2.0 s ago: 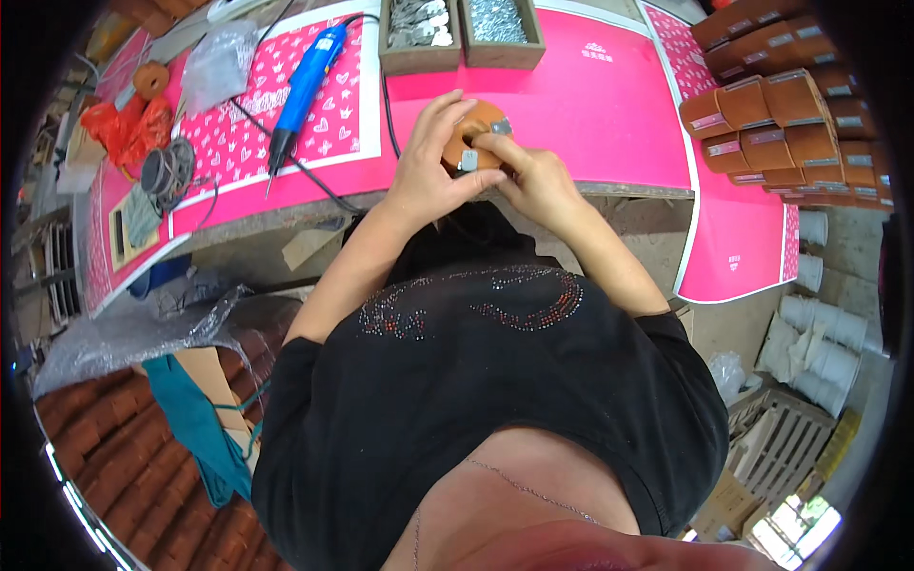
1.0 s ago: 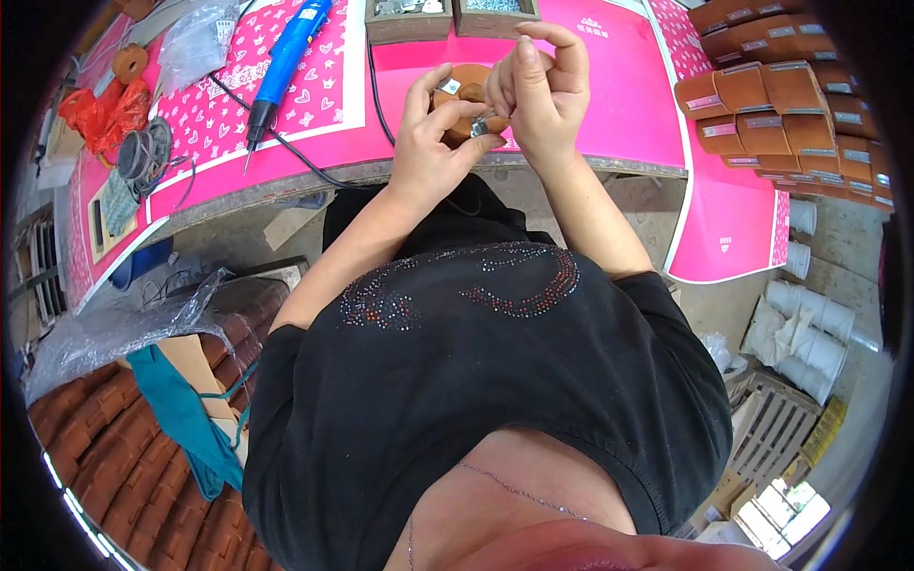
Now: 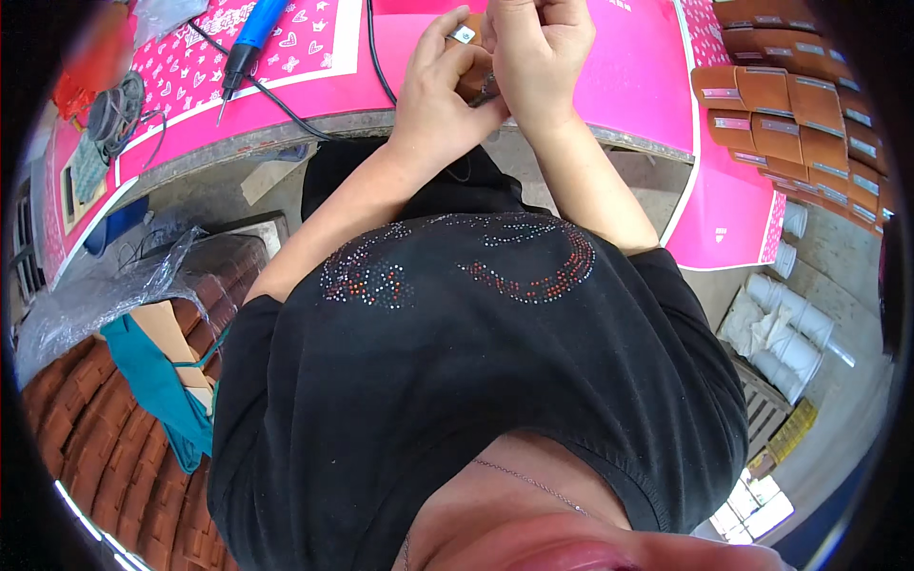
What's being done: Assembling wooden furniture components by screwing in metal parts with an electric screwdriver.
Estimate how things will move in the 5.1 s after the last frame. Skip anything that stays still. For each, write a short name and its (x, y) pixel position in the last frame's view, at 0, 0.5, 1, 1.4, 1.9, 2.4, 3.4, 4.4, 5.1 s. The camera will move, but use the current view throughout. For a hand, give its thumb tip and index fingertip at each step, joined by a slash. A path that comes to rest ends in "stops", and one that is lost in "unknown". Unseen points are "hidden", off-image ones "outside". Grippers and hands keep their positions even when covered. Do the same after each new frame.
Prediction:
brown wooden cylinder with metal brackets: (476, 69) (478, 60) (473, 55) (463, 38) (456, 39) (456, 41) (455, 47) (462, 48) (466, 44)
small red-handled hand tool: (488, 86) (493, 73) (523, 58) (544, 47) (492, 40) (484, 33) hidden (478, 46) (498, 32)
left hand: (502, 79)/(498, 56) (510, 100)/(495, 67) (507, 97)/(491, 62) (482, 86)/(462, 34) (488, 64)/(457, 39) (487, 64)/(459, 38) (488, 60)/(477, 32) (491, 63)/(464, 40) (496, 60)/(471, 29)
right hand: outside (531, 1)/(516, 9) outside/(515, 3) outside outside outside outside outside outside

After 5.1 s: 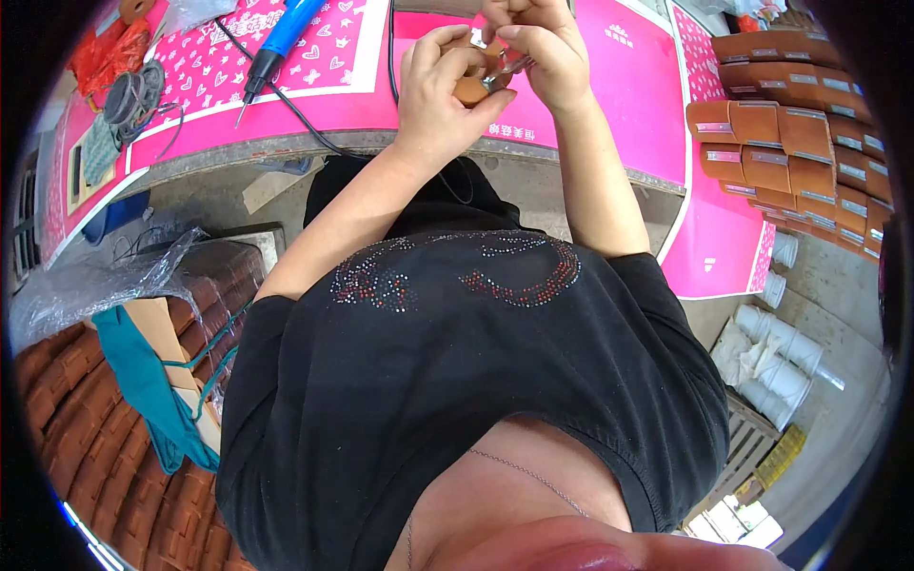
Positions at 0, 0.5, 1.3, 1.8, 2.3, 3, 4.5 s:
brown wooden cylinder with metal brackets: (478, 74) (476, 74) (476, 77) (475, 75) (488, 83) (489, 86) (493, 94)
small red-handled hand tool: (510, 66) (496, 66) (491, 74) (493, 76) (546, 70) hidden hidden
left hand: (504, 91)/(484, 60) (504, 92)/(481, 66) (498, 98)/(479, 72) (498, 95)/(478, 73) (486, 126)/(482, 78) (512, 109)/(487, 69) (505, 102)/(497, 61)
right hand: (497, 21)/outside (490, 22)/(493, 19) (535, 7)/(505, 15) (520, 13)/(491, 22) (614, 21)/(588, 18) (527, 26)/(506, 13) (521, 23)/(503, 25)

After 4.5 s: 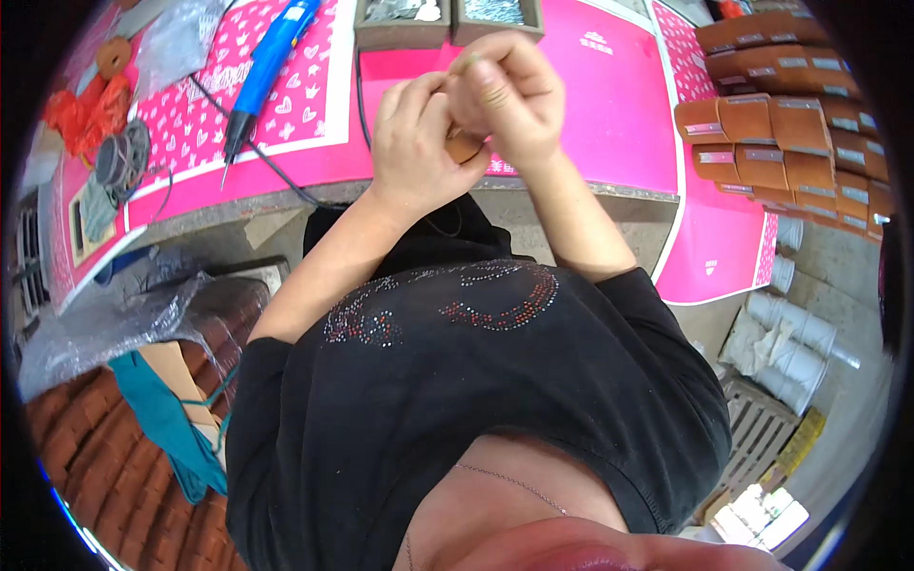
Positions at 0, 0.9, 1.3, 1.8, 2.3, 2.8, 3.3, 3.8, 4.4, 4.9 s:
small red-handled hand tool: hidden (581, 40) outside outside outside outside (560, 4) (562, 9) outside (559, 7)
wooden box of screws: (497, 14) (497, 14) (497, 14) (497, 14) (497, 14) outside outside outside outside outside
left hand: (479, 139)/(464, 100) (485, 150)/(491, 96) (488, 149)/(495, 93) (489, 154)/(494, 97) (487, 159)/(495, 100) (490, 160)/(498, 99) (485, 154)/(492, 98) stops
right hand: (474, 67)/(456, 71) (589, 26)/(581, 20) outside outside outside outside outside outside outside outside

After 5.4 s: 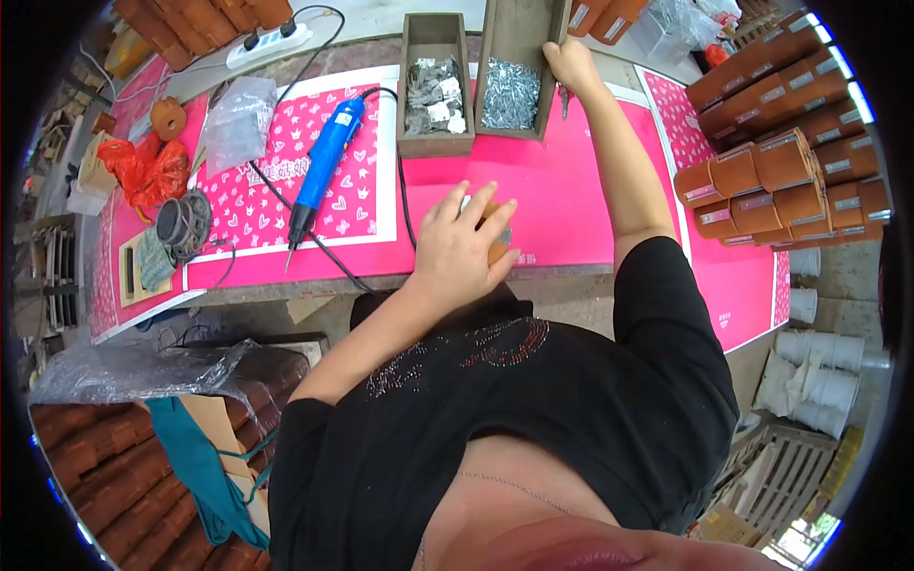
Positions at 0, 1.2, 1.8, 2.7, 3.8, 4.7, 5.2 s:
brown wooden cylinder with metal brackets: (491, 233) (491, 233) (491, 233) (475, 233) (609, 221) (656, 128) (677, 137)
small red-handled hand tool: (564, 98) (489, 48) hidden hidden (497, 77) stops
wooden box of screws: (520, 61) (498, 81) stops
left hand: (511, 256)/(512, 211) (509, 257)/(511, 212) (510, 259)/(512, 212) (492, 278)/(437, 196) (454, 265)/(446, 231) (454, 269)/(445, 237) (458, 273)/(450, 240)
right hand: (546, 43)/(552, 48) (513, 20)/(521, 28) (502, 26)/(510, 30) (496, 280)/(514, 208) (579, 245)/(616, 220) (647, 131)/(675, 119) (697, 136)/(697, 138)

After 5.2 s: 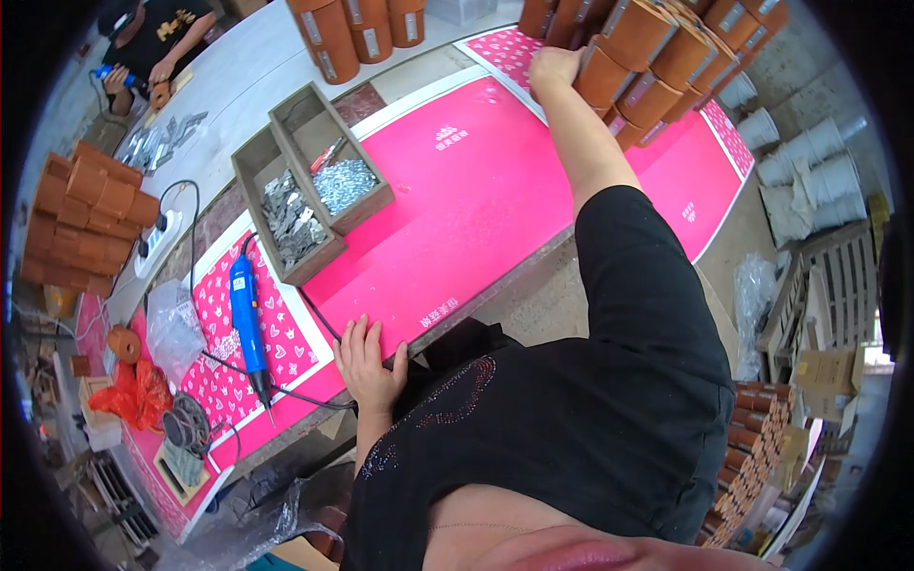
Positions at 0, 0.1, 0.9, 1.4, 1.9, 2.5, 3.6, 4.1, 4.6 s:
brown wooden cylinder with metal brackets: (517, 83) (522, 82) (557, 71) stops
stack of brown wooden cylinders: hidden hidden outside outside outside outside outside (381, 73) (378, 99)
brown wooden cylinder with metal strips: hidden hidden hidden hidden hidden hidden hidden (393, 2) (377, 27)
left hand: (402, 345)/(377, 324) (403, 344)/(378, 323) (403, 342)/(378, 322) (385, 340)/(362, 324) (376, 331)/(356, 320) (391, 339)/(369, 327) stops
right hand: (546, 61)/(548, 62) (549, 61)/(551, 62) (483, 134)/(497, 117) (500, 223)/(501, 197) (499, 221)/(502, 195) outside outside (374, 104)/(419, 50) (369, 137)/(404, 81)

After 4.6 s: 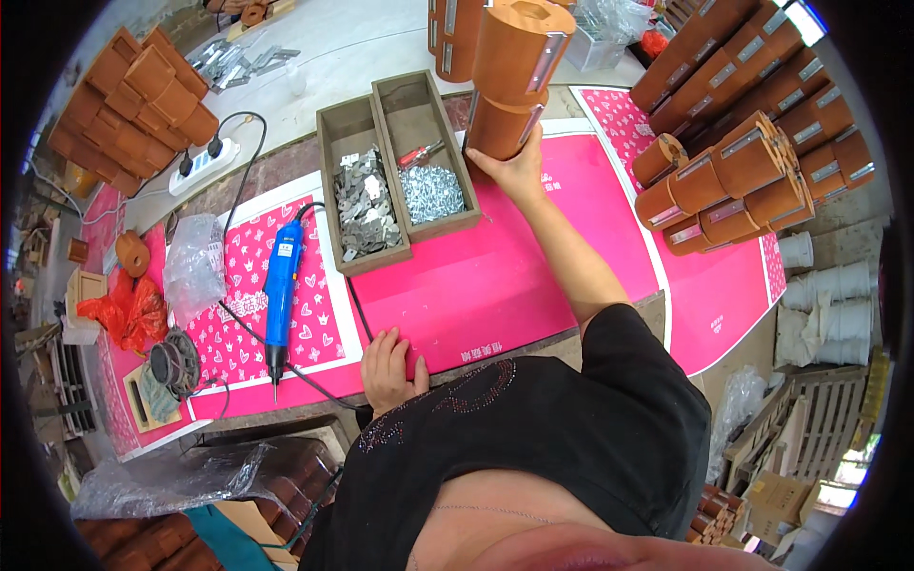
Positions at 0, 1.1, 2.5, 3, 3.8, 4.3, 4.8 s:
stack of brown wooden cylinders: (503, 126) (492, 162) stops
brown wooden cylinder with metal strips: (523, 49) (506, 37) (436, 299) stops
blue electric screwdriver: (281, 293) (281, 293) (417, 325) (633, 340) (614, 269) (616, 266) (598, 265)
left hand: (417, 360)/(405, 342) (413, 355)/(395, 335) (369, 388)/(350, 337) (579, 391)/(589, 343) (439, 255)/(442, 236) (592, 253)/(598, 224) (579, 244)/(576, 229)
right hand: (470, 154)/(524, 112) (501, 37)/outside (475, 423)/(438, 335) (657, 341)/(633, 262) (660, 254)/(612, 209) (668, 231)/(639, 173) (658, 232)/(595, 168)

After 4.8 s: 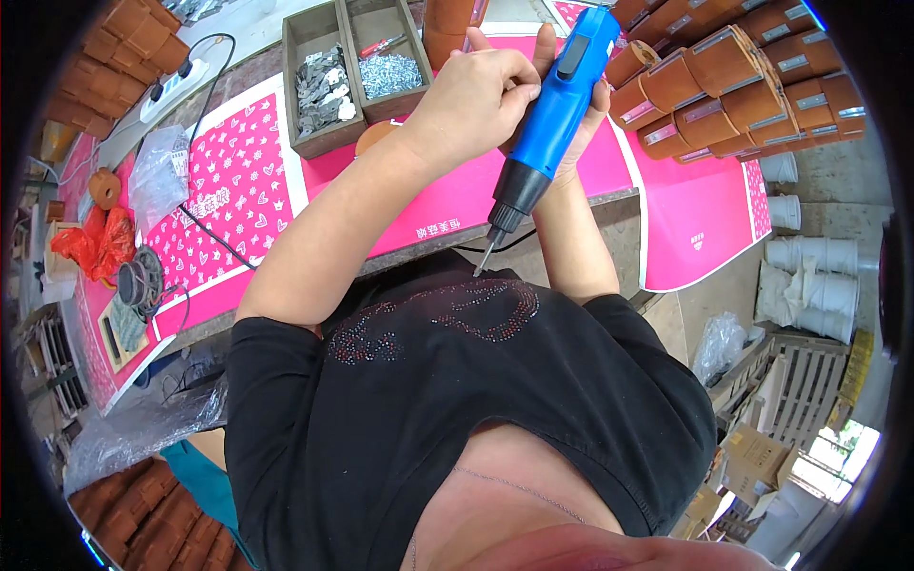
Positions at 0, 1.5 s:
blue electric screwdriver: (554, 118) (667, 147)
left hand: (531, 92)/(528, 82) (153, 201)/(159, 203)
right hand: (617, 86)/(546, 26) (698, 140)/(679, 91)

